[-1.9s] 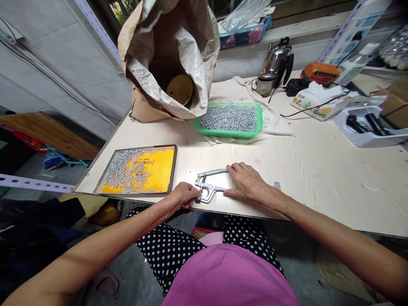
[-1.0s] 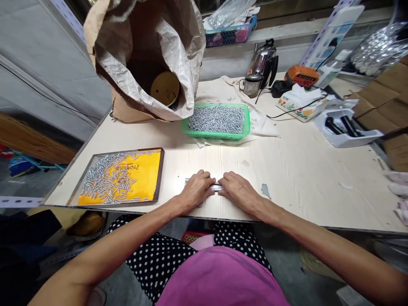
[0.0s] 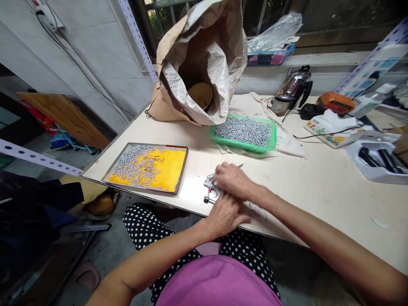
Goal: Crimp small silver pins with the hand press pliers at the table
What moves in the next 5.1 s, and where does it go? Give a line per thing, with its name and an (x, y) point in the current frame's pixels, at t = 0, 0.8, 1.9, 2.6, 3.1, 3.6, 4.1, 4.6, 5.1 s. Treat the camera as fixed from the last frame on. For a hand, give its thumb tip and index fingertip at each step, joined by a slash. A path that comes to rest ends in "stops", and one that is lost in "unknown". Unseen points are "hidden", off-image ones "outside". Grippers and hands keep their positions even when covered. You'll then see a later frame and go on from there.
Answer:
silver hand press pliers: (213, 188) (219, 189) (221, 186) (222, 187) (222, 187) (223, 188) (223, 190) (224, 195) (225, 197)
left hand: (250, 221)/(248, 199) (170, 154)/(174, 154) (212, 190)/(207, 194) (213, 194)/(206, 196) (215, 196)/(206, 199) (215, 196)/(205, 199) (215, 199)/(206, 202) (216, 203)/(204, 206) (218, 201)/(204, 208)
right hand: (219, 183)/(218, 182) (238, 131)/(238, 126) (233, 193)/(233, 195) (233, 193)/(233, 194) (234, 201)/(231, 172) (236, 197)/(236, 179) (235, 198)/(237, 179) (236, 210)/(232, 181) (236, 207)/(239, 190)

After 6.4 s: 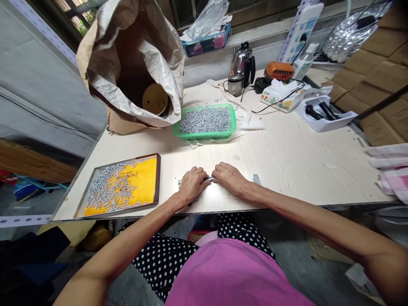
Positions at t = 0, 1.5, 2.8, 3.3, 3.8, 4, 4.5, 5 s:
silver hand press pliers: (209, 180) (187, 193) (195, 187) stops
left hand: (210, 181)/(206, 181) (136, 169)/(139, 168) (149, 175)/(149, 177) (188, 196)/(181, 203) (189, 199)/(181, 207) (189, 200)/(184, 208) (191, 204)/(186, 210) (192, 204)/(187, 209)
right hand: (213, 181)/(215, 179) (192, 131)/(190, 124) (207, 191)/(201, 189) (206, 191)/(202, 189) (207, 191)/(204, 192) (207, 192)/(204, 193) (209, 171)/(207, 169) (205, 182)/(200, 164)

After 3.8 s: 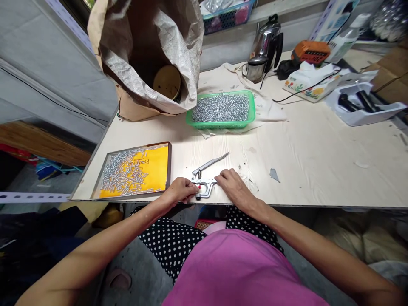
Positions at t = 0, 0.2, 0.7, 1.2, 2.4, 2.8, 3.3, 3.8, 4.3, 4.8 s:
silver hand press pliers: (208, 178) (208, 178) (208, 181) (207, 179) (221, 179) (221, 173) (207, 178) (209, 179) (212, 182) (209, 184)
left hand: (201, 189)/(193, 196) (201, 190)/(196, 197) (203, 194)/(197, 199) (204, 194)/(199, 198) (223, 184)/(225, 171) (224, 174)/(221, 173) (240, 204)/(239, 191) (237, 201)/(239, 194) (244, 204)/(238, 188) (146, 177)/(147, 178)
right hand: (219, 182)/(216, 183) (219, 183)/(216, 184) (222, 161)/(220, 159) (218, 173)/(213, 154) (228, 186)/(225, 177) (225, 174)/(226, 173) (228, 150)/(227, 152) (229, 165)/(232, 164) (196, 191)/(199, 191) (216, 108)/(217, 106)

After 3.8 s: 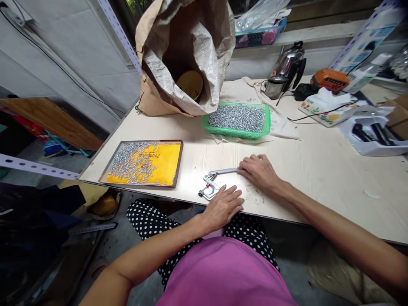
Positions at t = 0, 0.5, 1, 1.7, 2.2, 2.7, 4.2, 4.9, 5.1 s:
silver hand press pliers: (215, 183) (217, 186) (214, 187) (215, 182) (215, 180) (215, 181) (226, 184) stops
left hand: (242, 208)/(245, 202) (248, 213)/(243, 197) (156, 170)/(156, 171) (186, 177)/(187, 178) (211, 187)/(204, 193) (212, 188)/(202, 193) (225, 194)/(230, 174) (231, 183)/(228, 181) (231, 183)/(227, 178)
right hand: (238, 172)/(240, 172) (202, 192)/(204, 193) (236, 116)/(237, 114) (225, 189)/(227, 193) (228, 185)/(229, 187) (228, 184)/(229, 187) (235, 196)/(232, 176) (232, 183)/(235, 182) (232, 181)/(234, 178)

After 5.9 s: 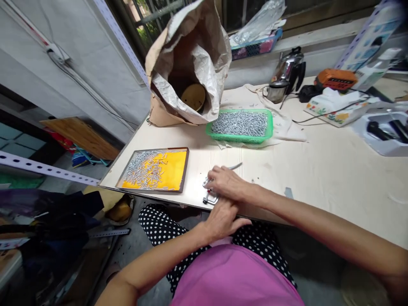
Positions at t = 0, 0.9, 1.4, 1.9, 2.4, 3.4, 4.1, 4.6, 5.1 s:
silver hand press pliers: (214, 190) (218, 189) (218, 189) (218, 189) (217, 187) (217, 188) (217, 191) (231, 188) (230, 185)
left hand: (253, 228)/(250, 208) (159, 165)/(163, 167) (157, 164)/(159, 166) (160, 161)/(161, 164) (208, 190)/(203, 194) (210, 197)/(204, 198) (209, 196)/(204, 199) (229, 195)/(232, 179) (231, 191)/(229, 181)
right hand: (214, 188)/(213, 188) (231, 142)/(225, 136) (227, 201)/(222, 190) (228, 197)/(222, 190) (228, 193)/(225, 190) (227, 197)/(226, 176) (230, 195)/(230, 182) (236, 195)/(235, 181) (235, 189)/(236, 182)

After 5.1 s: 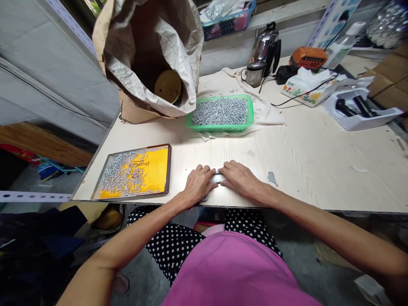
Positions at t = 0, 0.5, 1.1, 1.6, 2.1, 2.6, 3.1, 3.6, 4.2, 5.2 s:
silver hand press pliers: (217, 178) (203, 180) (203, 187) (203, 187) (206, 184) (206, 183) (205, 183) (205, 184) (213, 183) (217, 178)
left hand: (217, 184)/(215, 174) (234, 209)/(231, 188) (171, 191)/(174, 189) (141, 177)/(144, 181) (178, 184)/(178, 185) (198, 193)/(194, 197) (199, 195)/(192, 201) (200, 195)/(194, 200) (211, 194)/(213, 178) (217, 189)/(216, 176)
right hand: (222, 181)/(221, 174) (217, 160)/(219, 160) (188, 197)/(189, 197) (218, 118)/(216, 112) (215, 191)/(215, 191) (217, 187)/(217, 190) (215, 189)/(216, 190) (216, 191)/(209, 166) (218, 190)/(209, 169) (223, 183)/(221, 172)

